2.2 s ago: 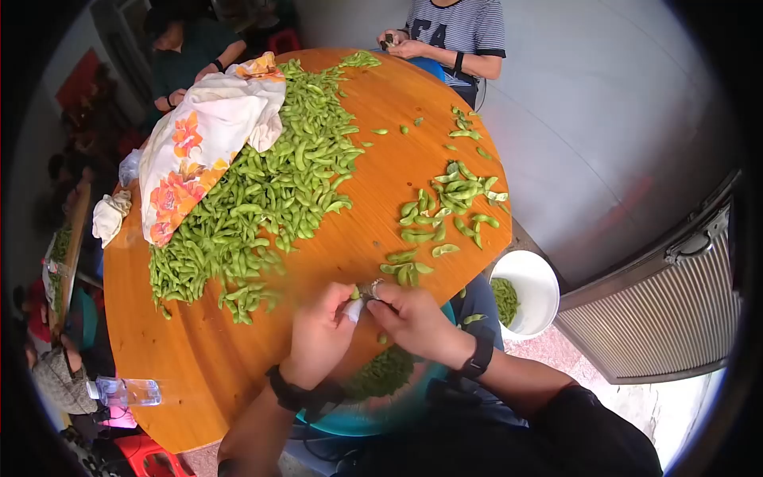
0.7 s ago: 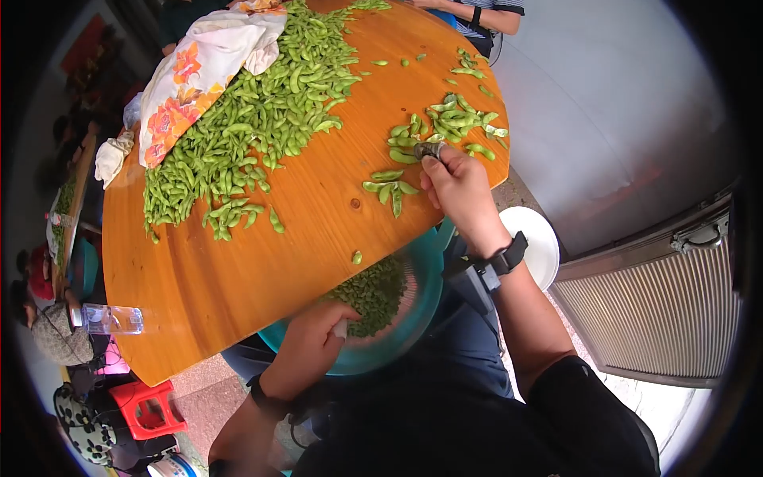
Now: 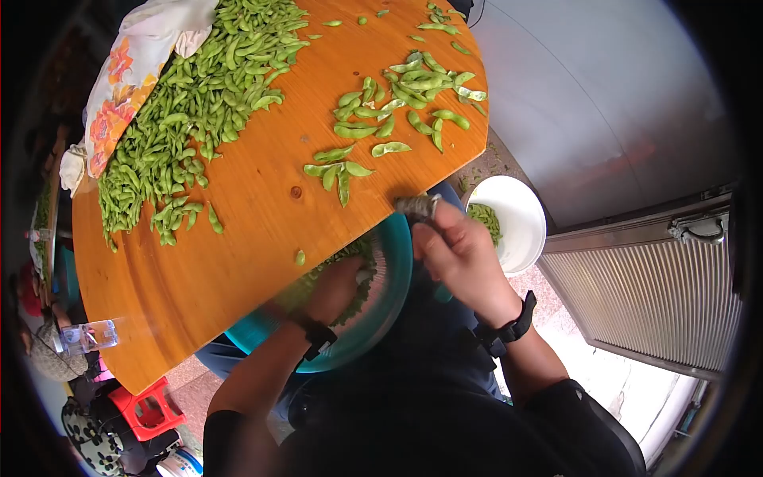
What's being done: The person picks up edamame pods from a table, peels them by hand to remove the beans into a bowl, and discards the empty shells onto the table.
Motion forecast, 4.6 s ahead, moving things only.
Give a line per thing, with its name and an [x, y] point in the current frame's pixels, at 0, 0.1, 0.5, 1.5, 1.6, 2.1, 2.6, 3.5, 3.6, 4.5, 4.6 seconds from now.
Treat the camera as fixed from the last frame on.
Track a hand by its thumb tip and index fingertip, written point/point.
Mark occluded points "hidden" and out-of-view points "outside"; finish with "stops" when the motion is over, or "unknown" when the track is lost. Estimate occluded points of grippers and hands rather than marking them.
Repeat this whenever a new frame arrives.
small metal peeling blade: [415, 206] [385, 254] [334, 298] [313, 312] [320, 309] [335, 304] [333, 318] [328, 316] [325, 318] [336, 296] [329, 296]
green edamame pod: hidden hidden [312, 296] [295, 310] [302, 306] [322, 306] [317, 317] [316, 318] [313, 320] [318, 304] [314, 292]
left hand: [363, 276]/[364, 269] [357, 293]/[363, 278] [306, 314]/[312, 286] [295, 320]/[288, 298] [300, 320]/[297, 296] [327, 336]/[317, 288] [313, 333]/[299, 285] [320, 328]/[306, 289] [317, 333]/[305, 291] [311, 309]/[328, 289] [315, 304]/[322, 285]
right hand: [419, 230]/[411, 232] [396, 273]/[392, 271] [337, 321]/[346, 338] [313, 332]/[308, 336] [319, 329]/[313, 336] [336, 319]/[344, 318] [334, 339]/[348, 335] [332, 331]/[345, 334] [333, 331]/[345, 338] [331, 315]/[325, 311] [327, 313]/[327, 307]

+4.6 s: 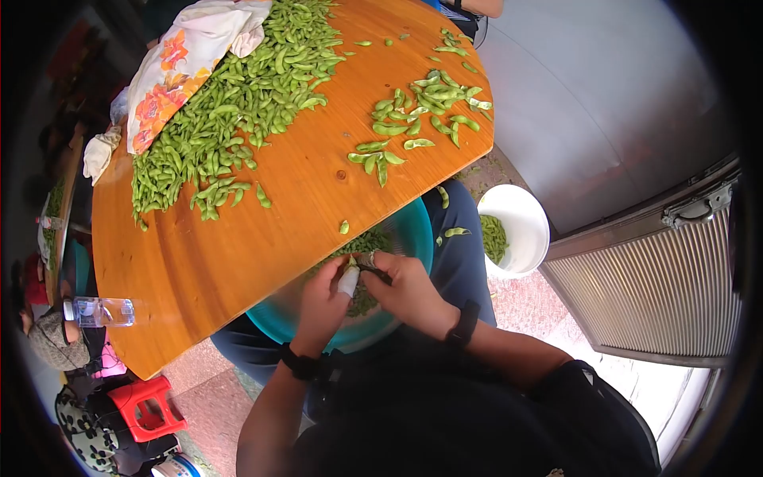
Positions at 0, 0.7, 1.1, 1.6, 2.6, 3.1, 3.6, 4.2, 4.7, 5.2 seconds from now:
small metal peeling blade: [367, 262] [384, 256] [376, 262] [375, 285] [525, 229] [501, 241] [450, 264] [454, 236] [498, 258] [491, 257]
green edamame pod: [352, 262] [352, 276] [363, 270] [362, 290] hidden hidden hidden hidden hidden hidden
left hand: [350, 275]/[356, 261] [343, 290]/[351, 275] [358, 282]/[359, 263] [351, 301]/[356, 289] [366, 275]/[371, 267] [387, 238]/[387, 231] [363, 278]/[366, 273] [344, 311]/[347, 305] [362, 248]/[364, 238] [346, 248]/[345, 240]
right hand: [365, 278]/[364, 274] [364, 267]/[370, 257] [364, 279]/[378, 279] [365, 299]/[381, 297] [526, 241]/[525, 235] [502, 252]/[504, 249] [446, 278]/[456, 270] [450, 240]/[460, 240] [497, 263]/[502, 264] [491, 264]/[497, 266]

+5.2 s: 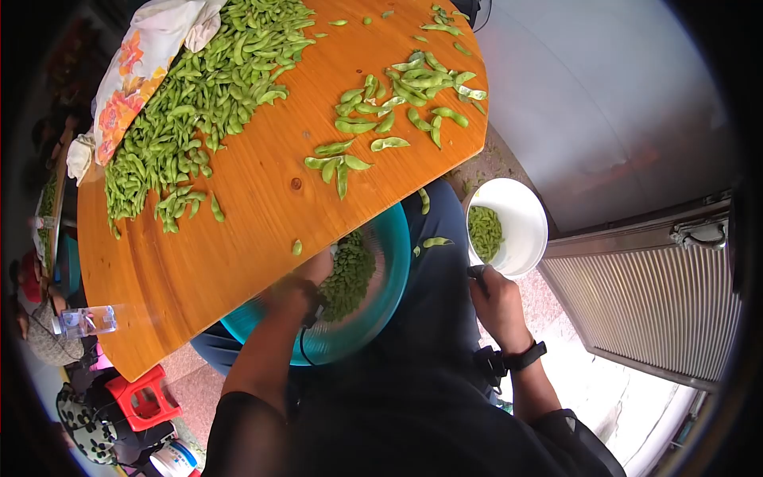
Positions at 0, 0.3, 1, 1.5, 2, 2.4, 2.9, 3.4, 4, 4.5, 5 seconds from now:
small metal peeling blade: [476, 273] [471, 270] [469, 272] [363, 270] [326, 289] [500, 246] [352, 275] [249, 267] [265, 276] [274, 278] [283, 295]
green edamame pod: hidden hidden hidden hidden hidden hidden hidden [231, 269] [252, 279] [261, 286] [272, 291]
left hand: [323, 248]/[322, 238] [300, 244]/[298, 241] [308, 253]/[305, 244] [307, 276]/[307, 275] [317, 309]/[319, 303] [282, 336]/[283, 325] [190, 213]/[186, 210] [233, 280]/[227, 263] [249, 287]/[252, 263] [251, 302]/[249, 265] [269, 299]/[271, 277]
right hand: [474, 282]/[481, 284] [468, 279]/[477, 280] [465, 282]/[473, 282] [364, 287]/[374, 278] [322, 306]/[335, 296] [495, 266]/[499, 250] [356, 300]/[365, 294] [254, 291]/[261, 304] [268, 299]/[260, 303] [277, 305]/[277, 303] [290, 316]/[279, 310]

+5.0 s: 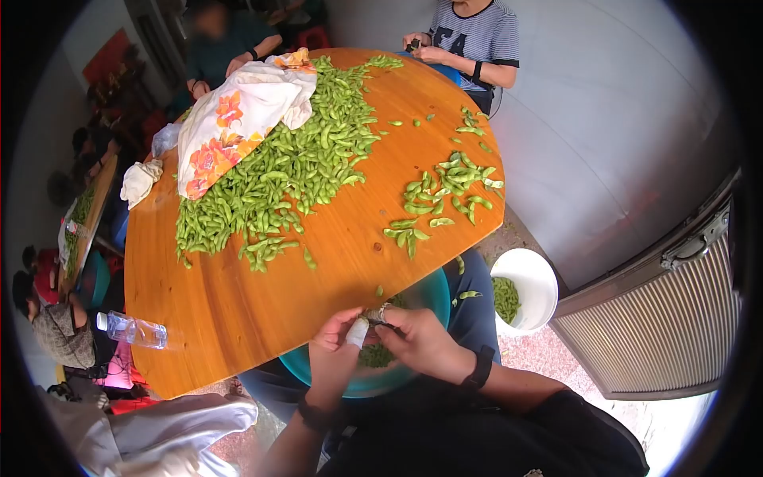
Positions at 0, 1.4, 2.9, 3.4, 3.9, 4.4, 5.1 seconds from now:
small metal peeling blade: [377, 316] [373, 283] [379, 304] [409, 275] [388, 301] [397, 296] [423, 263]
green edamame pod: [309, 259] [325, 280] [363, 312] [341, 300] [371, 310] [375, 307] [403, 265]
left hand: [357, 324]/[362, 308] [316, 290]/[316, 286] [359, 320]/[360, 302] [321, 302]/[327, 295] [357, 321]/[360, 305] [362, 324]/[366, 305] [374, 336]/[385, 327]
right hand: [380, 332]/[373, 327] [378, 299]/[376, 303] [379, 315]/[373, 322] [406, 287]/[401, 291] [374, 312]/[378, 315] [383, 312]/[387, 317] [412, 276]/[418, 276]

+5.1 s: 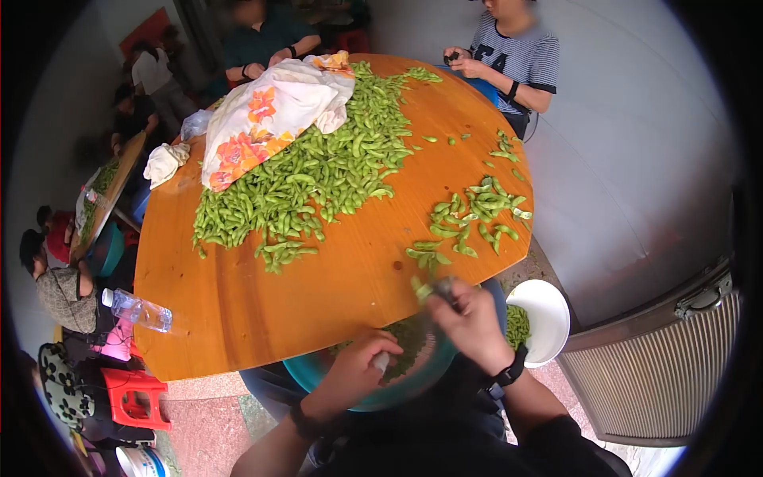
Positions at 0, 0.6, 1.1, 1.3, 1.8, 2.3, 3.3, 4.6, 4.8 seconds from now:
small metal peeling blade: [442, 290] [421, 280] [388, 308] [391, 313] [396, 307] [426, 287] [396, 324] [380, 301] [376, 301]
green edamame pod: hidden hidden [373, 309] [376, 315] [372, 317] [351, 303] [387, 316] hidden hidden
left hand: [381, 355]/[394, 348] [312, 260]/[315, 250] [368, 324]/[374, 296] [366, 325]/[377, 301] [361, 322]/[373, 305] [333, 306]/[341, 292] [378, 328]/[386, 318] [295, 281]/[292, 275] [296, 285]/[292, 273]
right hand: [429, 302]/[435, 302] [423, 298]/[426, 306] [388, 323]/[384, 336] [390, 327]/[385, 337] [394, 319]/[385, 321] [417, 301]/[412, 302] [391, 334]/[399, 333] [384, 318]/[387, 313] [379, 319]/[379, 312]

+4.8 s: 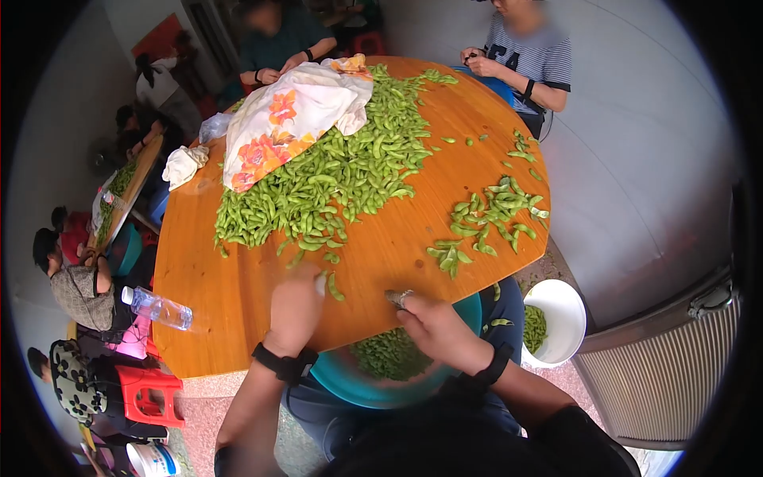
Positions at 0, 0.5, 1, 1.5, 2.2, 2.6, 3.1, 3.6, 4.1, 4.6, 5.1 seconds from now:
small metal peeling blade: [398, 298] [395, 317] [406, 322] [408, 321] [416, 332] [486, 243] [405, 314] [413, 325] [411, 328] [429, 316] [412, 322]
green edamame pod: hidden [381, 319] [392, 327] [391, 326] [401, 336] hidden hidden hidden hidden hidden hidden
green edamame pod: [334, 287] [334, 287] [334, 287] [334, 287] [334, 287] [333, 279] [385, 317] [395, 332] [393, 336] [385, 326] [390, 331]
left hand: [319, 282]/[315, 271] [379, 334]/[378, 308] [386, 339]/[392, 318] [383, 330]/[393, 319] [396, 346]/[403, 332] [335, 308]/[342, 292] [386, 328]/[392, 302] [396, 346]/[399, 317] [395, 347]/[404, 321] [360, 331]/[365, 317] [378, 331]/[388, 325]
right hand: [401, 315]/[401, 308] [397, 332]/[397, 343] [406, 335]/[402, 343] [411, 336]/[405, 335] [410, 345]/[414, 339] [483, 259]/[490, 265] [408, 329]/[408, 338] [411, 340]/[411, 351] [410, 340]/[409, 347] [425, 327]/[419, 334] [397, 335]/[394, 330]

